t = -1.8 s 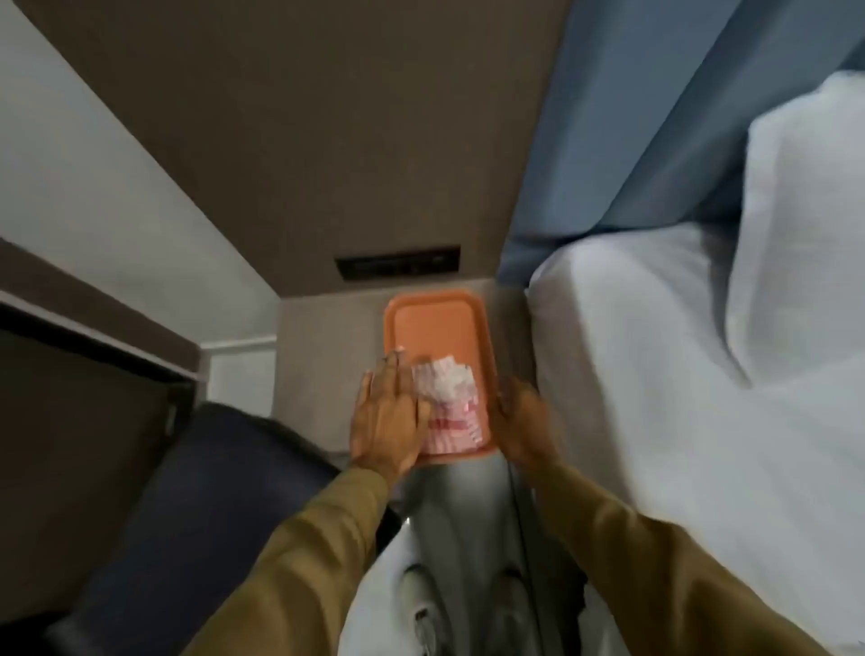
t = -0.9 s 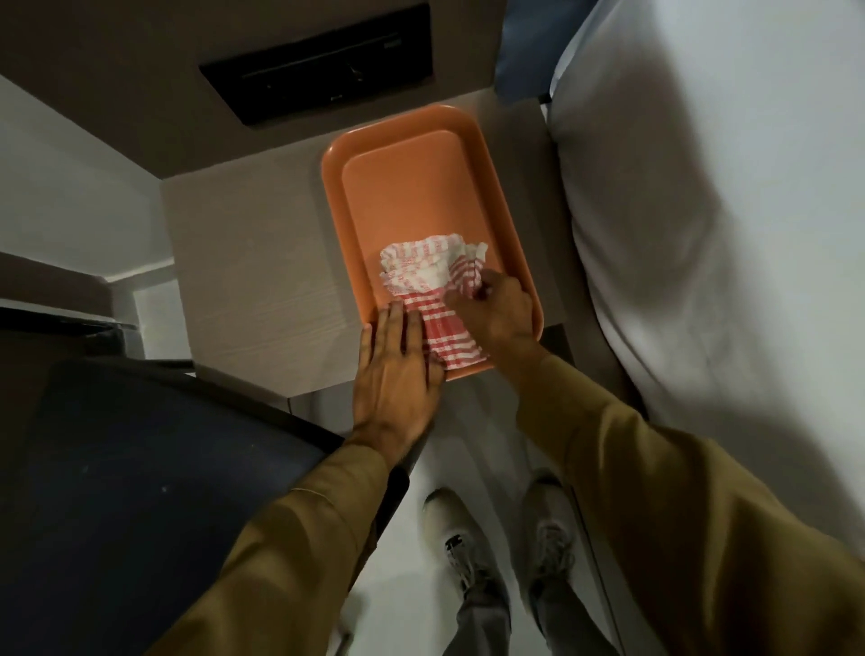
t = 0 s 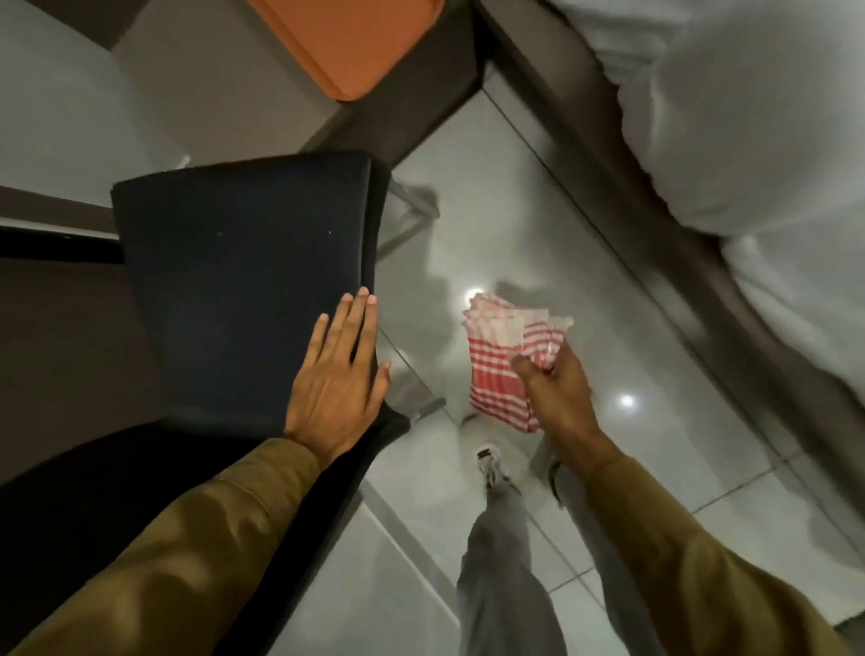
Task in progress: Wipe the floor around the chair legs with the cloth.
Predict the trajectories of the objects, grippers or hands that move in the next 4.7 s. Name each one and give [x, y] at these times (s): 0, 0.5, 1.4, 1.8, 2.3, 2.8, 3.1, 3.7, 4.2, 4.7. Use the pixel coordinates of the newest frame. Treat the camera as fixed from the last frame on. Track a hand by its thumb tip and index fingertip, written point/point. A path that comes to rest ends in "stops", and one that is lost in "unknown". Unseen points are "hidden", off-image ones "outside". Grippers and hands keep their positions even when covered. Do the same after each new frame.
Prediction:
red and white checkered cloth: [508, 360] [463, 414] [437, 397] [425, 404] [419, 404] [438, 394] [428, 398] [423, 402] [416, 403] [434, 395]
left hand: [384, 358]/[366, 297] [406, 365]/[393, 312] [409, 360]/[403, 312] [406, 358]/[405, 311] [405, 356]/[389, 306] [401, 358]/[387, 307] [403, 358]/[393, 308] [404, 360]/[397, 310] stops
right hand: [516, 355]/[521, 333] [456, 425]/[452, 414] [430, 400]/[426, 394] [417, 422]/[406, 410] [414, 426]/[399, 414] [429, 414]/[410, 419] [424, 419]/[406, 420] [417, 427]/[402, 421] [416, 426]/[400, 424] [435, 402]/[428, 400]

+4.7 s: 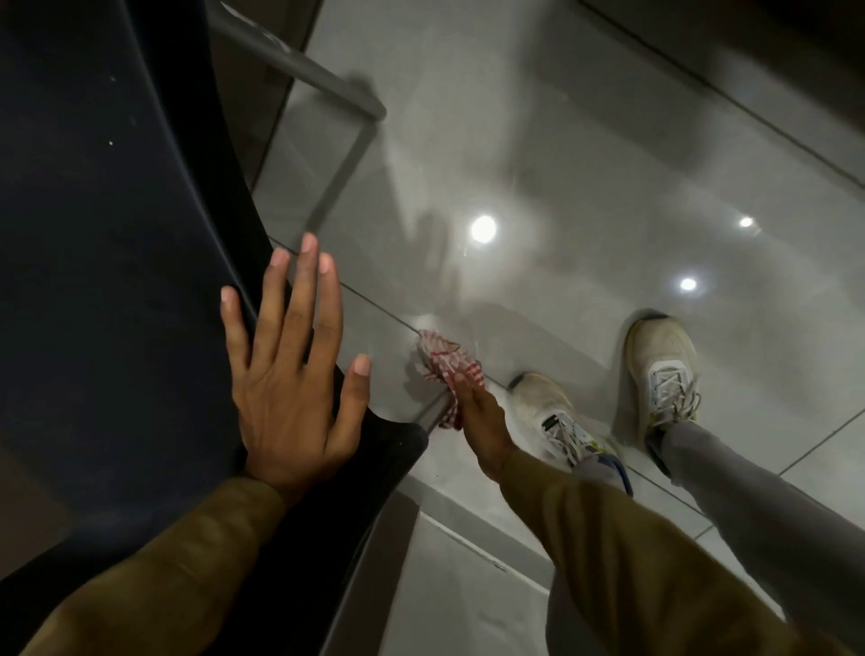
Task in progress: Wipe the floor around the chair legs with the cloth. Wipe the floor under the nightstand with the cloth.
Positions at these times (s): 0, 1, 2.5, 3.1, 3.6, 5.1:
red and white checkered cloth: [451, 371] [458, 143] [281, 50] [262, 34] outside [252, 15]
left hand: [357, 343]/[310, 255] outside outside outside outside outside
right hand: [459, 375]/[451, 374] [483, 142]/[456, 178] [305, 63]/[295, 70] [276, 55]/[267, 61] outside/[197, 5] [260, 35]/[261, 54]

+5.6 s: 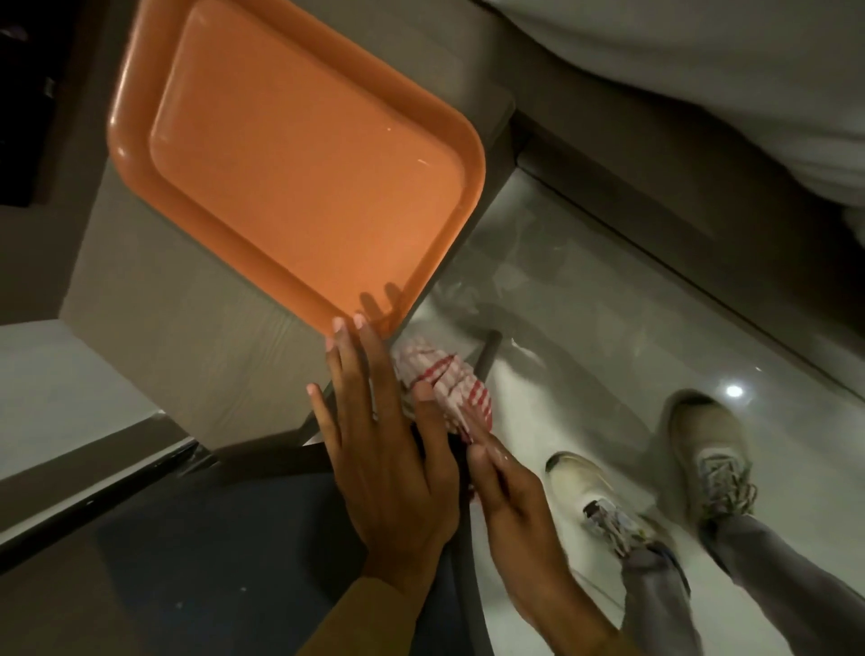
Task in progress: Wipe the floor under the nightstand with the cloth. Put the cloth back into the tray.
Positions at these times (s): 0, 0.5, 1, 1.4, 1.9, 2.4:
red and white checkered cloth: [447, 383] [475, 347] [503, 372] [516, 221] [260, 178] [312, 205]
left hand: [414, 386]/[358, 325] [422, 388]/[374, 326] [395, 383]/[351, 329] [424, 272]/[446, 261] [272, 260]/[223, 219] [387, 265]/[312, 233]
right hand: [465, 440]/[442, 417] [492, 363]/[479, 365] [542, 376]/[510, 364] outside/[515, 126] [323, 133]/[246, 51] [364, 194]/[373, 164]

